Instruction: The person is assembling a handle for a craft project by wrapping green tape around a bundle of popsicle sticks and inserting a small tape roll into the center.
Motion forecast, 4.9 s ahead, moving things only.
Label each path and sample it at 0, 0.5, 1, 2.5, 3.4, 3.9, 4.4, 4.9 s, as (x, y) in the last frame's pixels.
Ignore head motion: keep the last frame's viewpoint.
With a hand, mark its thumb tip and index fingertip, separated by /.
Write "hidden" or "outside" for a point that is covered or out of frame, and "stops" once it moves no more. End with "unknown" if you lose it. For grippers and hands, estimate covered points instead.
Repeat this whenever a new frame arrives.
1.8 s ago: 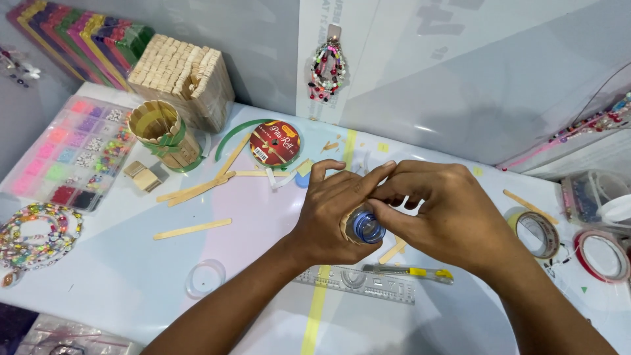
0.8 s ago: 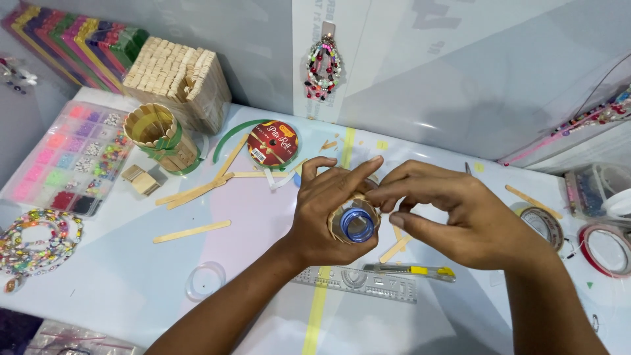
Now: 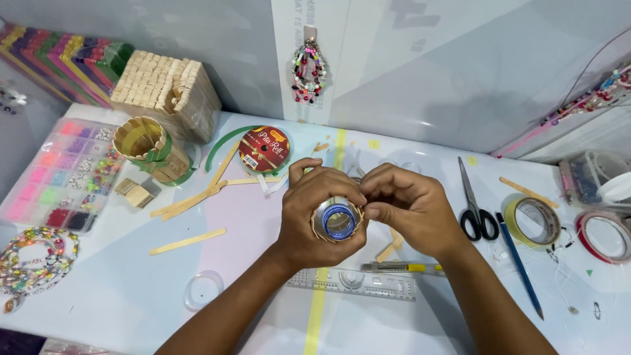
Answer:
blue-necked bottle covered in popsicle sticks with a green band: (337, 218) (337, 218) (337, 219) (329, 211) (326, 209) (327, 203) (333, 208) (332, 208)
left hand: (366, 216)/(362, 210) (364, 221)/(361, 212) (364, 220)/(363, 215) (339, 194)/(333, 171) (342, 186)/(329, 184) (335, 183)/(326, 179) (350, 193)/(337, 190) (350, 180)/(338, 185)
right hand: (363, 210)/(359, 191) (357, 208)/(357, 197) (358, 210)/(357, 200) (347, 199)/(337, 185) (342, 207)/(335, 190) (327, 234)/(343, 157) (323, 241)/(337, 198) (320, 237)/(335, 201)

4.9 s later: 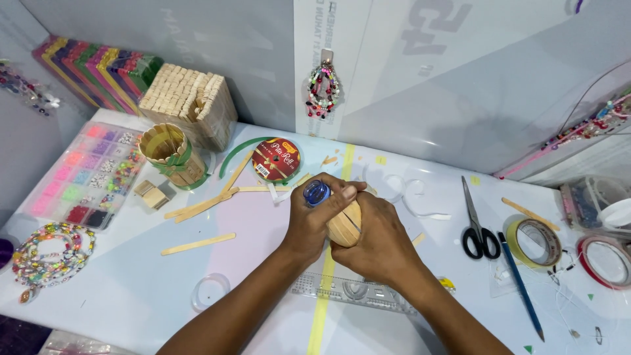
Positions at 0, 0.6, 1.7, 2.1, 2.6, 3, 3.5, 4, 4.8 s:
blue-necked bottle covered in popsicle sticks with a green band: (341, 217) (338, 212) (269, 173) (312, 193) (312, 195) (326, 202) (324, 202) (329, 214) (345, 230)
left hand: (360, 191)/(348, 196) (342, 176)/(343, 187) (229, 125)/(249, 140) (294, 148)/(295, 154) (296, 146)/(299, 158) (317, 158)/(317, 169) (321, 159)/(320, 170) (318, 169)/(320, 184) (384, 230)/(365, 236)
right hand: (328, 245)/(344, 211) (330, 244)/(344, 209) (358, 230)/(377, 162) (348, 226)/(350, 194) (355, 214)/(346, 202) (335, 248)/(357, 170) (344, 239)/(354, 176) (358, 273)/(353, 176) (321, 241)/(332, 205)

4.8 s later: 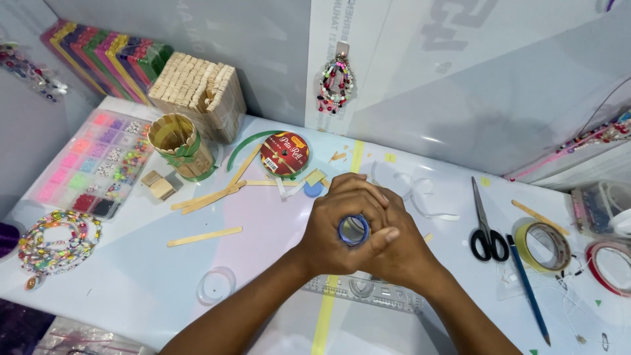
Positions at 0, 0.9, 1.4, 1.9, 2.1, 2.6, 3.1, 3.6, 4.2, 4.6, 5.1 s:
blue-necked bottle covered in popsicle sticks with a green band: (356, 229) (355, 225) (333, 196) (315, 190) (312, 192) (302, 193) (267, 171) (314, 191) (346, 205) (363, 220) (360, 218)
left hand: (397, 230)/(377, 235) (399, 231)/(381, 233) (319, 148)/(326, 168) (295, 134)/(302, 155) (284, 136)/(288, 159) (273, 143)/(275, 161) (220, 126)/(230, 144) (300, 143)/(303, 159) (347, 162)/(344, 176) (386, 204)/(372, 211) (389, 215)/(375, 223)
right hand: (330, 238)/(342, 202) (334, 218)/(339, 200) (362, 239)/(387, 156) (396, 202)/(413, 155) (401, 198)/(417, 155) (405, 194)/(409, 173) (402, 196)/(405, 176) (392, 199)/(394, 180) (358, 224)/(371, 177) (344, 260)/(361, 181) (355, 269)/(361, 174)

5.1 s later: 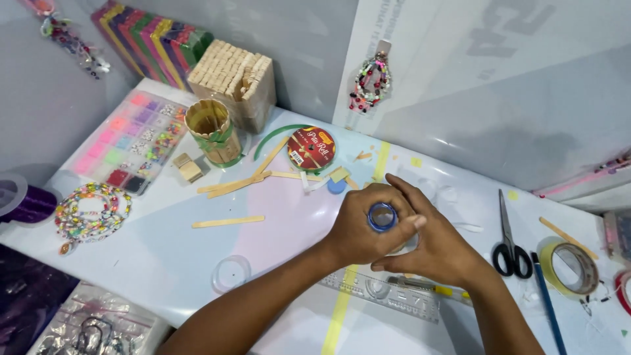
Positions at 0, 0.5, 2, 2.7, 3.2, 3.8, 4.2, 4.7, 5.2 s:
blue-necked bottle covered in popsicle sticks with a green band: (385, 219) (383, 219) (381, 218) (384, 219) (376, 211) (373, 208) (376, 217) (374, 223) (367, 205)
left hand: (418, 219)/(402, 225) (420, 218)/(404, 226) (424, 220)/(415, 220) (419, 212)/(417, 181) (380, 173)/(383, 145) (377, 166)/(377, 145) (389, 178)/(388, 159) (389, 184)/(396, 163) (376, 165)/(374, 150)
right hand: (375, 269)/(389, 175) (350, 253)/(363, 183) (356, 238)/(363, 207) (359, 241)/(367, 198) (360, 253)/(380, 183) (376, 249)/(394, 182) (387, 201)/(378, 191) (378, 215)/(386, 196) (382, 223)/(384, 208)

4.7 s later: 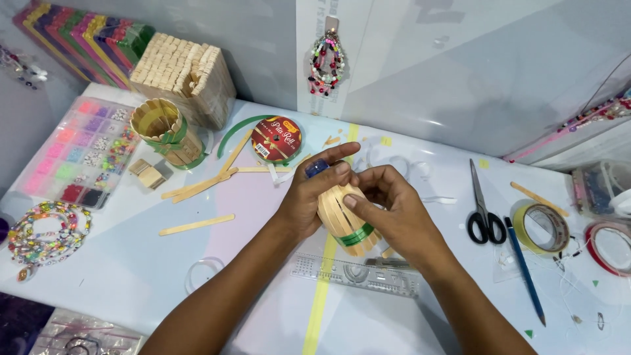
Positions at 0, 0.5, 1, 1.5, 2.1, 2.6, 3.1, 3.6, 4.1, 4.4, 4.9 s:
blue-necked bottle covered in popsicle sticks with a green band: (342, 210) (333, 193) (333, 191) (326, 183) (318, 177) (317, 177) (318, 182) (330, 187) (334, 195) (338, 216) (337, 212)
left hand: (350, 169)/(359, 146) (337, 151)/(337, 135) (336, 151)/(333, 137) (314, 138)/(313, 121) (295, 132)/(297, 115) (292, 129)/(295, 115) (303, 136)/(310, 126) (317, 143)/(321, 126) (332, 161)/(338, 139) (356, 203)/(367, 176) (358, 199)/(366, 178)
right hand: (345, 202)/(353, 181) (348, 210)/(348, 194) (351, 203)/(350, 197) (387, 182)/(385, 179) (356, 197)/(351, 202) (351, 200)/(349, 206) (321, 210)/(339, 162) (326, 221)/(356, 166) (322, 227)/(345, 178) (329, 261)/(330, 222) (321, 261)/(330, 216)

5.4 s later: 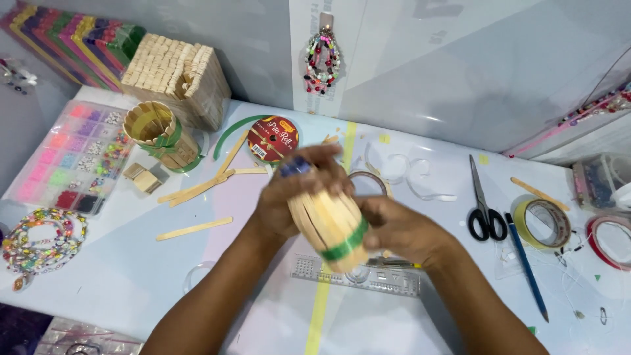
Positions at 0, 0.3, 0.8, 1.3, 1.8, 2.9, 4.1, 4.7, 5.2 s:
blue-necked bottle covered in popsicle sticks with a green band: (325, 218) (297, 164) (291, 168) (287, 175) (292, 166) (355, 213) (355, 219) (347, 213) (361, 218)
left hand: (318, 183)/(342, 147) (269, 119)/(271, 106) (254, 117)/(271, 89) (254, 122)/(269, 92) (269, 118)/(273, 106) (394, 218)/(396, 169) (400, 228)/(396, 205) (394, 226)/(386, 196) (396, 227)/(402, 191)
right hand: (361, 241)/(327, 225) (416, 166)/(378, 153) (402, 169)/(375, 157) (394, 174)/(374, 160) (368, 190)/(366, 164) (320, 227)/(326, 184) (334, 234)/(336, 211) (395, 211)/(392, 176) (385, 225)/(383, 199)

